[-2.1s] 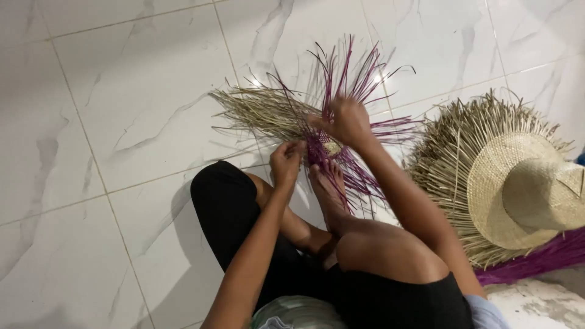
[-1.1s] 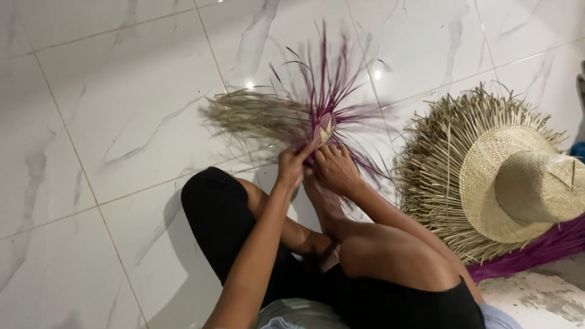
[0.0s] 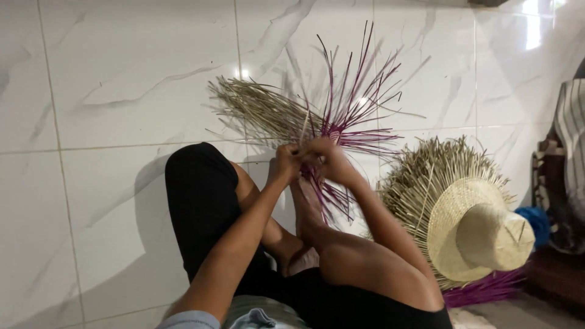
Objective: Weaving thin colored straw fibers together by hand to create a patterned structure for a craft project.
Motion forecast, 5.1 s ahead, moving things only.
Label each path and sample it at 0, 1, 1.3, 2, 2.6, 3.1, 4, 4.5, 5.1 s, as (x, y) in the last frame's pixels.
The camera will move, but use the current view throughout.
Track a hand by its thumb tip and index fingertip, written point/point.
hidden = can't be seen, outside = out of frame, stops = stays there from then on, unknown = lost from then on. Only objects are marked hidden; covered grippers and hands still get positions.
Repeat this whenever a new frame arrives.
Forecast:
purple and natural straw weaving: (329, 143) (317, 137) (316, 136) (305, 137) (304, 137) (304, 137) (306, 136) (307, 135) (314, 134)
left hand: (311, 146)/(303, 157) (296, 153)/(292, 149) (293, 149)/(292, 146) (291, 147)/(291, 145) (290, 145)/(287, 144) (290, 144)/(293, 141) (299, 143)/(297, 139) (300, 142)/(299, 143) (302, 141)/(295, 150)
right hand: (304, 160)/(301, 154) (309, 150)/(308, 156) (306, 150)/(305, 157) (287, 147)/(299, 141) (295, 143)/(301, 138) (291, 146)/(300, 139) (301, 139)/(302, 136) (304, 140)/(303, 139) (309, 146)/(308, 145)

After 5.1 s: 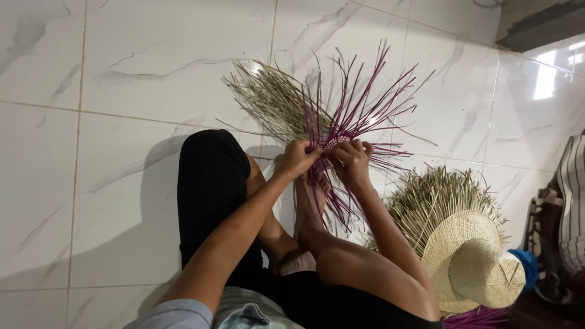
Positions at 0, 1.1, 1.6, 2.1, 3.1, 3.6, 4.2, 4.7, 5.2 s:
purple and natural straw weaving: (333, 145) (332, 145) (334, 150) (336, 143) (342, 142) (335, 141) (328, 142) (320, 148) (320, 146)
left hand: (319, 150)/(311, 158) (327, 153)/(322, 149) (329, 156)/(322, 153) (330, 151)/(324, 150) (316, 157)/(314, 154) (310, 155)/(306, 151) stops
right hand: (326, 156)/(327, 155) (326, 152)/(326, 149) (333, 144)/(336, 135) (333, 154)/(335, 148) (316, 158)/(316, 151) (326, 152)/(324, 158) (331, 147)/(328, 146) (304, 150)/(313, 143) (313, 148)/(317, 145)

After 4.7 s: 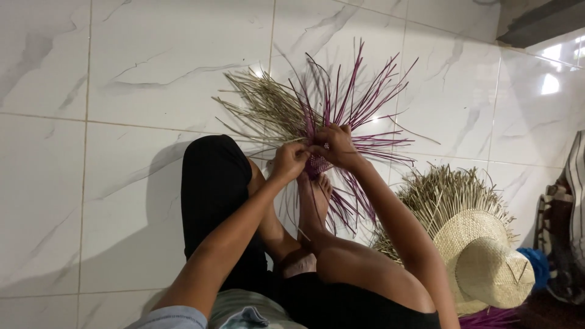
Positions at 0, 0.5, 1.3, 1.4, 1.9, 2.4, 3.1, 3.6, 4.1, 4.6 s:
purple and natural straw weaving: (322, 151) (322, 150) (322, 147) (322, 147) (323, 148) (324, 149) (325, 148) (326, 147) (331, 145) (333, 149)
left hand: (310, 155)/(309, 152) (313, 155)/(311, 153) (310, 151)/(311, 148) (311, 151)/(311, 149) (312, 150)/(312, 146) (313, 150)/(315, 148) (316, 150)/(316, 152) (319, 149)/(315, 154) (319, 149)/(312, 156) (323, 145)/(314, 156)
right hand: (306, 153)/(314, 147) (315, 151)/(318, 148) (310, 157)/(319, 150) (316, 159)/(320, 155) (312, 149)/(321, 143) (321, 145)/(326, 145) (323, 142)/(327, 142) (324, 145)/(326, 145) (321, 160)/(325, 159) (306, 171)/(314, 168)

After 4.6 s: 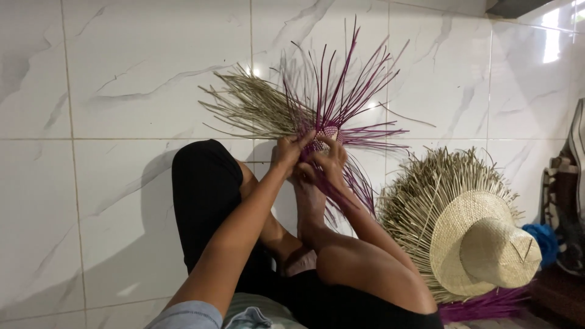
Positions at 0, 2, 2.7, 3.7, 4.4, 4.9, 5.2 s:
purple and natural straw weaving: (324, 139) (313, 164) stops
single purple straw strand: hidden hidden (418, 326) (474, 196) (306, 159) (325, 152) (343, 149)
left hand: (314, 136)/(306, 148) (300, 243)/(304, 233) (303, 270)/(305, 271) (352, 208)/(349, 210) (301, 168)/(297, 164) (313, 177)/(312, 180) (269, 190)/(272, 189)
right hand: (298, 164)/(306, 161) (413, 316)/(415, 322) (402, 318)/(403, 323) (566, 199)/(572, 193) (307, 164)/(310, 164) (342, 135)/(340, 135) (399, 134)/(401, 132)

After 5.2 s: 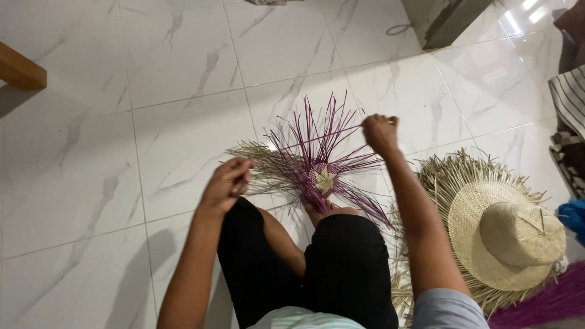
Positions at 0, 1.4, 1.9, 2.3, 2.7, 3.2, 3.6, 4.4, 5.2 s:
single purple straw strand: (311, 140) (314, 132) (321, 127) (284, 134) (296, 130) (297, 129) (241, 96) (301, 139) (288, 119)
left hand: (247, 162)/(251, 164) (259, 153)/(261, 155) (218, 150)/(220, 152) (274, 136)/(277, 140) (254, 153)/(256, 156) (163, 162)/(164, 165) (276, 157)/(277, 159) (256, 167)/(253, 177) (208, 147)/(207, 156)
right hand: (367, 128)/(367, 125) (366, 114)/(364, 113) (408, 110)/(402, 109) (280, 133)/(280, 134) (333, 113)/(329, 112) (411, 109)/(411, 112) (286, 119)/(274, 121) (347, 114)/(347, 113) (369, 101)/(368, 106)

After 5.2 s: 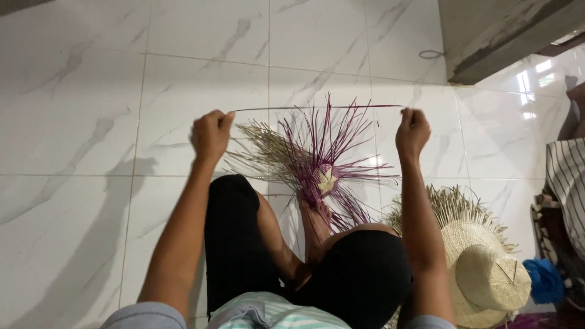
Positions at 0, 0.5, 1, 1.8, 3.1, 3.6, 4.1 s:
single purple straw strand: (318, 107) (330, 67) (346, 144) (326, 162) (184, 166) stops
left hand: (234, 115)/(230, 125) (322, 126)/(324, 127) (316, 153)/(315, 156) (282, 156)/(288, 154) (323, 170)/(327, 160) (271, 173)/(273, 165) (291, 178)/(294, 170)
right hand: (404, 108)/(402, 113) (325, 128)/(326, 128) (385, 130)/(383, 129) (372, 178)/(377, 178) (357, 190)/(359, 188) (417, 200)/(420, 207) (381, 207)/(382, 206)

